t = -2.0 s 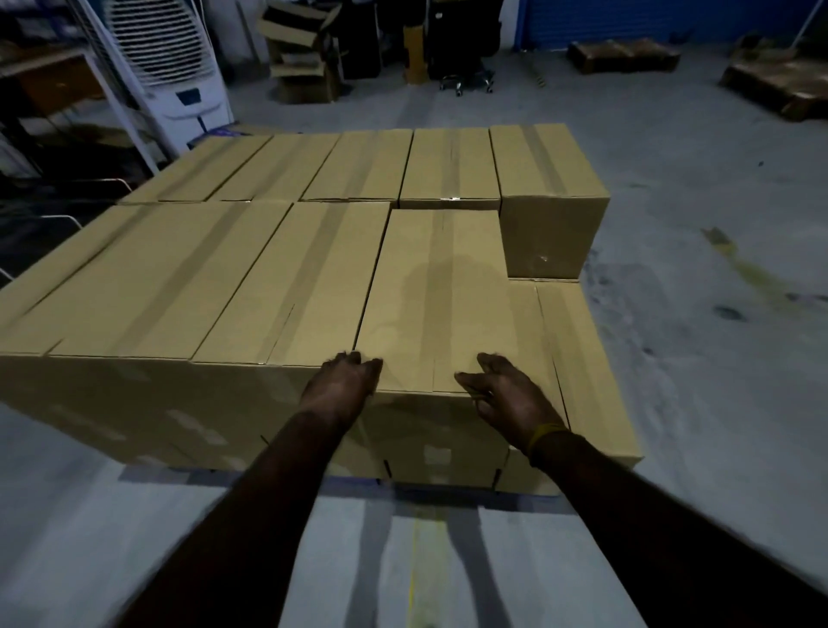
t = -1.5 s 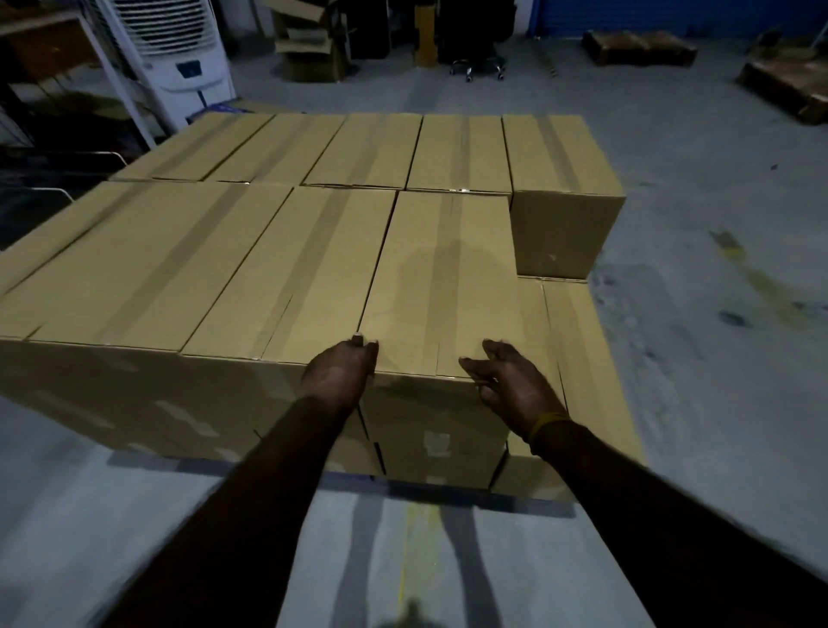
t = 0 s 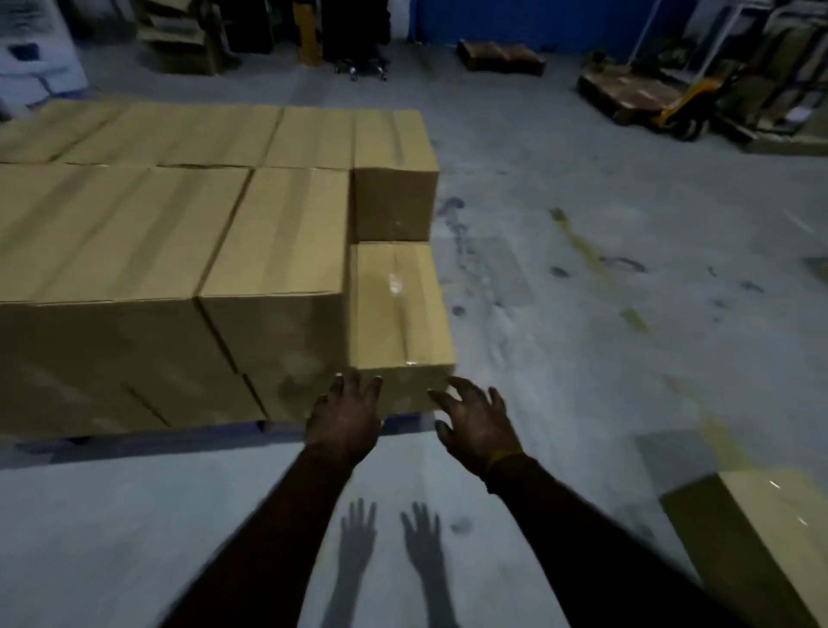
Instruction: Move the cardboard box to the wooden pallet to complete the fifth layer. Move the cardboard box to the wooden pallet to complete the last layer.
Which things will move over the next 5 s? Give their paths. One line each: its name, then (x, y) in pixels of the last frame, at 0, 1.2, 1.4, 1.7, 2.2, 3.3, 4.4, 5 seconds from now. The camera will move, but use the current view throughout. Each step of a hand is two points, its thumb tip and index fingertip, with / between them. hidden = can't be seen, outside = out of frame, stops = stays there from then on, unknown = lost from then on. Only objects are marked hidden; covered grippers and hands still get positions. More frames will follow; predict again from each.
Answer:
taped brown cardboard box: (763, 546) (763, 546) (763, 546) (784, 597) (783, 608) (523, 403) (404, 289) (410, 275)
left hand: (389, 418)/(386, 374) outside outside outside outside (579, 430)/(541, 385) (411, 266)/(394, 250) (408, 326)/(406, 288)
right hand: (448, 423)/(441, 388) outside outside outside outside (597, 426)/(609, 392) (425, 265)/(439, 252) (424, 300)/(427, 276)

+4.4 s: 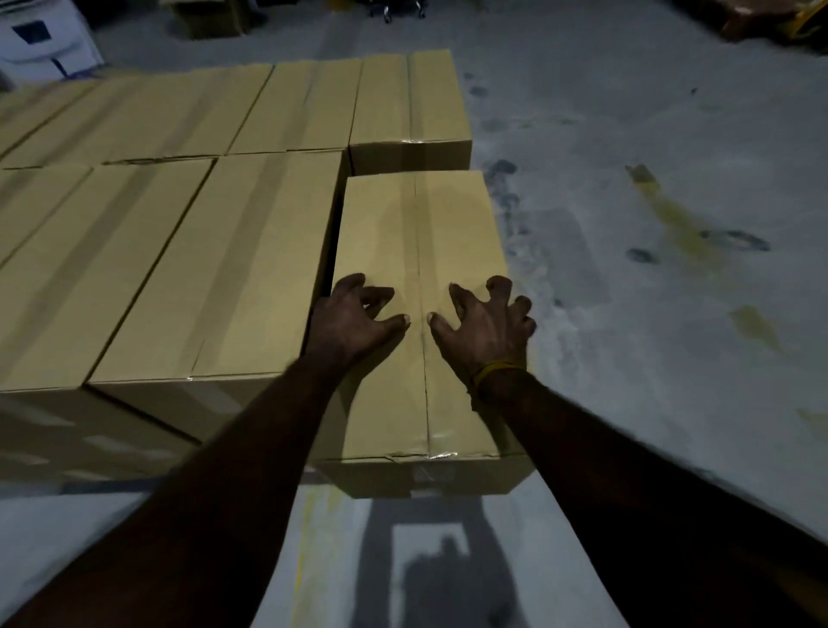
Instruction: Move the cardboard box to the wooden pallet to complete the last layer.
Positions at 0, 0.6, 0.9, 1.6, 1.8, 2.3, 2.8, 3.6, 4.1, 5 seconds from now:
taped brown cardboard box: (230, 265) (230, 265) (230, 265) (230, 265) (230, 265) (230, 265) (250, 269) (255, 269) (242, 268) (239, 268)
taped brown cardboard box: (419, 317) (415, 321) (414, 332) (406, 272) (405, 267) (396, 259) (365, 267) (346, 268) (359, 263) (354, 264)
left hand: (410, 318)/(387, 286) (395, 442)/(398, 361) (356, 464)/(383, 392) (337, 370)/(339, 332) (337, 368)/(336, 328) (283, 369)/(299, 330) (245, 375)/(269, 331) (262, 367)/(289, 337) (240, 384)/(282, 335) (234, 384)/(286, 340)
right hand: (433, 314)/(458, 286) (426, 388)/(435, 338) (464, 457)/(444, 401) (461, 367)/(430, 332) (462, 366)/(430, 332) (350, 385)/(345, 334) (306, 373)/(298, 335) (325, 376)/(317, 352) (317, 373)/(308, 339) (313, 381)/(305, 341)

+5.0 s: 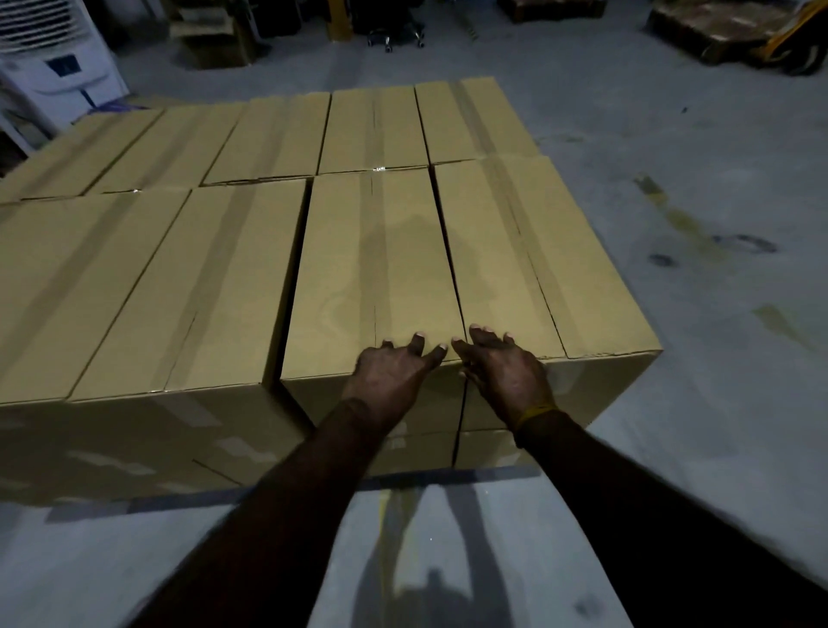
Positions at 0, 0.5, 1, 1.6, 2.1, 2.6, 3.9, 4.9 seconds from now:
left hand: (401, 375)/(444, 334) (401, 376)/(445, 335) (478, 361)/(488, 319) (490, 368)/(495, 334) (478, 371)/(492, 333) (462, 372)/(492, 328) (269, 413)/(276, 356) (95, 420)/(140, 364)
right hand: (467, 370)/(454, 335) (467, 367)/(455, 335) (534, 374)/(526, 319) (568, 361)/(539, 327) (556, 353)/(537, 323) (561, 358)/(537, 324) (329, 401)/(325, 343) (253, 390)/(258, 352)

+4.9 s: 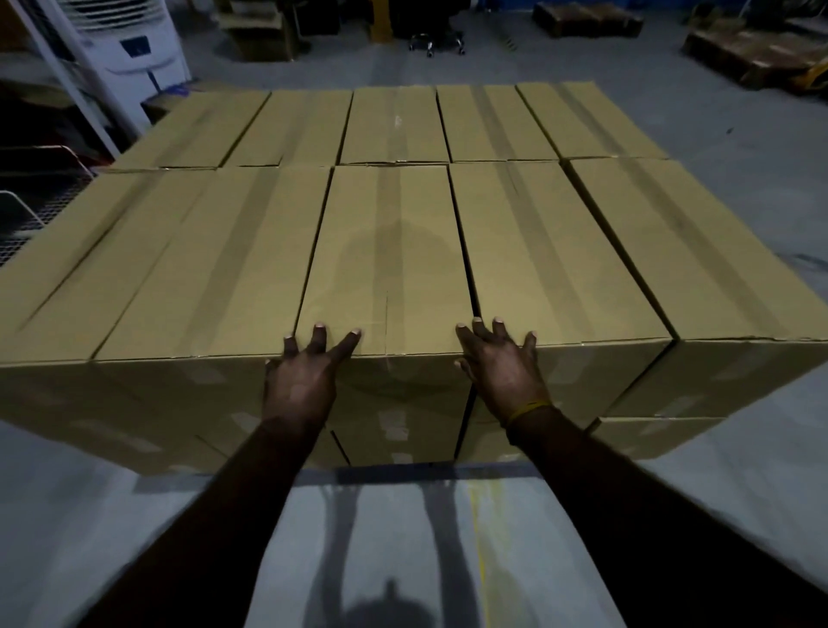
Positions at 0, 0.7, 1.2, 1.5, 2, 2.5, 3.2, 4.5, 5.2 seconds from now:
left hand: (311, 376)/(352, 324) (326, 371)/(353, 326) (313, 372)/(343, 315) (305, 368)/(312, 327) (169, 355)/(191, 322) (172, 362)/(195, 328) (3, 376)/(35, 336) (136, 370)/(150, 333) (350, 375)/(353, 331)
right hand: (461, 357)/(461, 321) (479, 346)/(472, 321) (474, 359)/(473, 329) (408, 367)/(416, 326) (255, 356)/(258, 328) (273, 356)/(274, 327) (83, 373)/(96, 333) (197, 371)/(214, 330) (395, 380)/(384, 334)

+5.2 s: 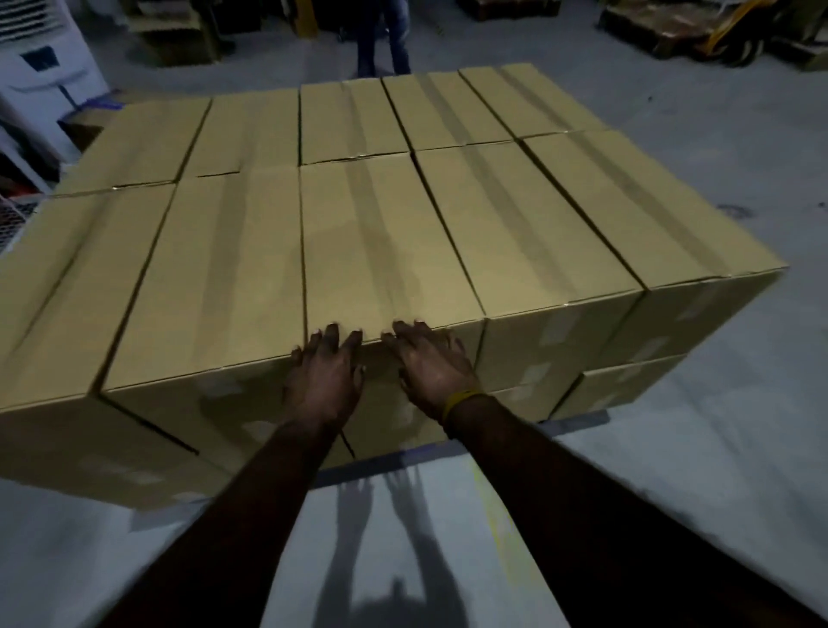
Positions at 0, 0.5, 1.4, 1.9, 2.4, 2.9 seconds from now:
taped brown cardboard box: (647, 218) (647, 218) (647, 218) (631, 215) (651, 212) (701, 197)
left hand: (358, 366)/(353, 325) (502, 345)/(494, 303) (653, 290)/(646, 260) (647, 291)/(642, 264) (635, 293)/(642, 260) (668, 292)/(656, 266)
right hand: (403, 364)/(384, 323) (594, 335)/(575, 295) (733, 283)/(701, 252) (749, 287)/(699, 262) (737, 285)/(700, 257) (722, 290)/(703, 258)

